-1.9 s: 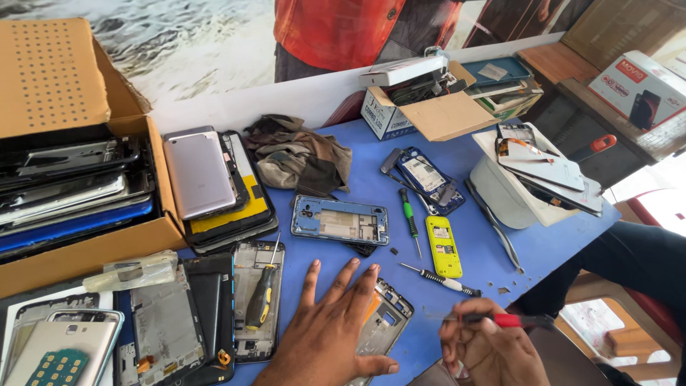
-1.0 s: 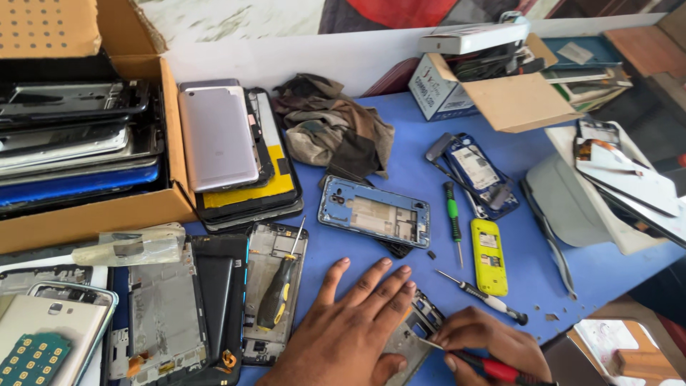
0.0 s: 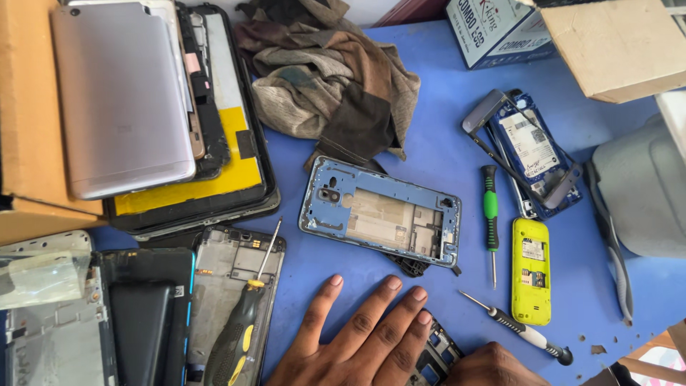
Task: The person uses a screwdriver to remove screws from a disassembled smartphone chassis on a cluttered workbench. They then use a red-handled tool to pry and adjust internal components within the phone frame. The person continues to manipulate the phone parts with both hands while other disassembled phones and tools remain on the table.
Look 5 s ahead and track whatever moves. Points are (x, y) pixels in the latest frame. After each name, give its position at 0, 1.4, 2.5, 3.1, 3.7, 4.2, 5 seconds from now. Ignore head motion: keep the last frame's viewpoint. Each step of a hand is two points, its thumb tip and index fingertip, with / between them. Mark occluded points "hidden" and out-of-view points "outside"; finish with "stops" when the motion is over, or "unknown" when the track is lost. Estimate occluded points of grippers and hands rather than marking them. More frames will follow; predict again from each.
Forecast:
right hand: (465, 379)/outside (454, 375)/(454, 369) outside outside outside outside outside

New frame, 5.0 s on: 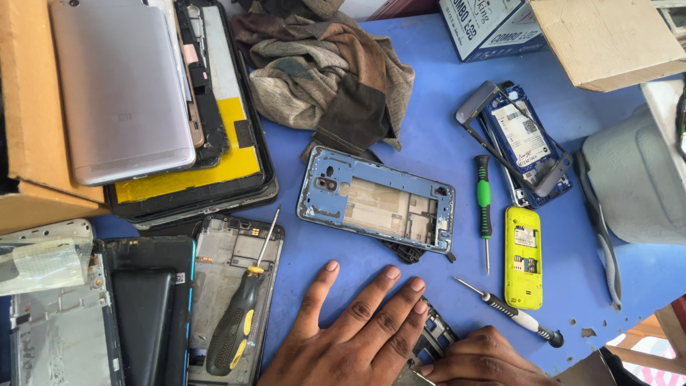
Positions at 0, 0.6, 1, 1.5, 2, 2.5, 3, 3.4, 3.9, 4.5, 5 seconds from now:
right hand: outside/(439, 384) (438, 382)/(450, 374) (436, 384)/(452, 378) outside/(449, 382) (434, 384)/(447, 376) (437, 385)/(447, 376) (430, 380)/(445, 372) outside/(448, 374) stops

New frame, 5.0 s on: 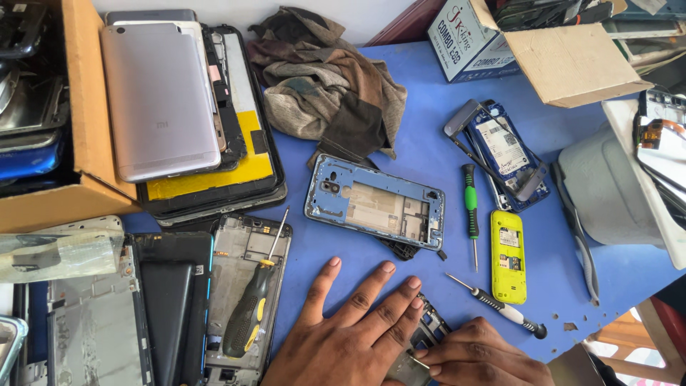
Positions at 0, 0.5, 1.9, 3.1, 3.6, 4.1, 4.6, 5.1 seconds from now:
red-handled precision screwdriver: (422, 363) (422, 362) outside outside stops
left hand: (400, 354)/(413, 305) (406, 356)/(415, 305) outside/(409, 308) outside/(408, 304) stops
right hand: (430, 375)/(443, 366) (426, 373)/(443, 368) outside/(449, 384) (429, 373)/(436, 367) (436, 371)/(442, 365) (429, 370)/(436, 359) stops

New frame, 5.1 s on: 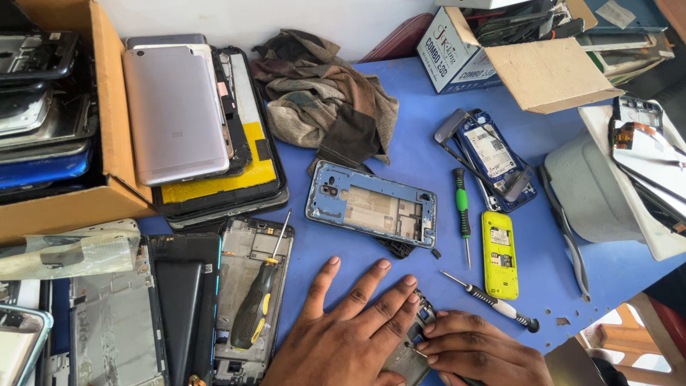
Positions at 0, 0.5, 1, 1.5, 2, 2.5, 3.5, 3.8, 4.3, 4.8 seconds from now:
red-handled precision screwdriver: (467, 380) (467, 379) (466, 379) (462, 381) (457, 382) outside (418, 351) (420, 356) (418, 354) (441, 364)

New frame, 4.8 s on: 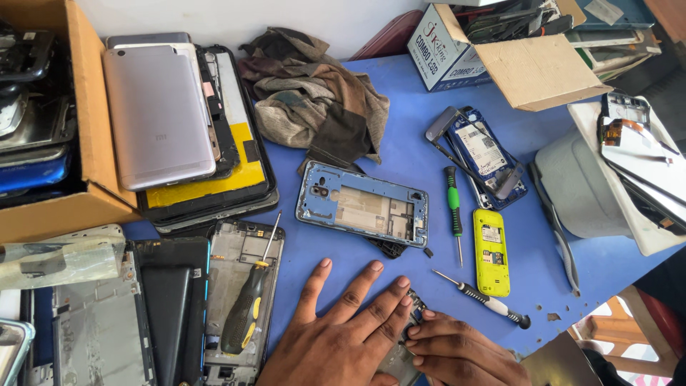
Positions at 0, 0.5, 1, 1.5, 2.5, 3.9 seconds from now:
red-handled precision screwdriver: (434, 367) (457, 377) (453, 382) (457, 381) (455, 381) (463, 384)
right hand: (412, 364)/(422, 356) (426, 362)/(438, 354) (419, 364)/(439, 366) (423, 367)/(423, 361) (422, 370)/(437, 363) (423, 360)/(433, 361)

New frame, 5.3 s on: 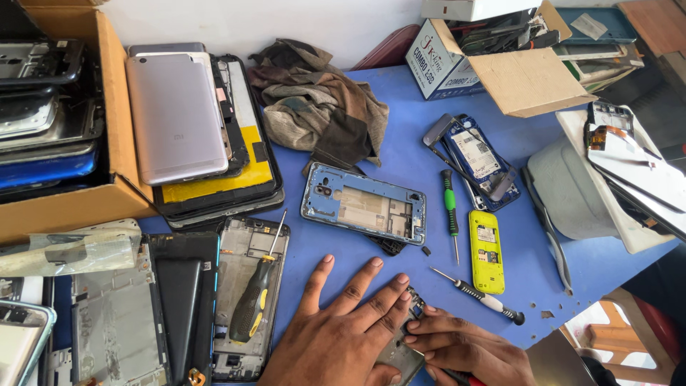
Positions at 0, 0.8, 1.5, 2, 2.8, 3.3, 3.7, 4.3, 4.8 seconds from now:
red-handled precision screwdriver: (461, 376) (461, 374) (467, 375) (466, 375) (468, 377) (560, 320) (563, 318) (512, 362) (545, 360)
left hand: (398, 380)/(399, 298) (396, 379)/(399, 299) (397, 379)/(399, 298) (397, 376)/(397, 298) (399, 378)/(400, 300) (432, 306)/(429, 296) (440, 337)/(432, 314) (380, 348)/(369, 350) outside
right hand: (420, 354)/(432, 356) (421, 351)/(431, 353) (427, 356)/(437, 356) (425, 359)/(437, 359) (424, 359)/(436, 356) (557, 326)/(519, 294) (558, 319)/(519, 290) (505, 358)/(471, 335) (546, 360)/(504, 330)

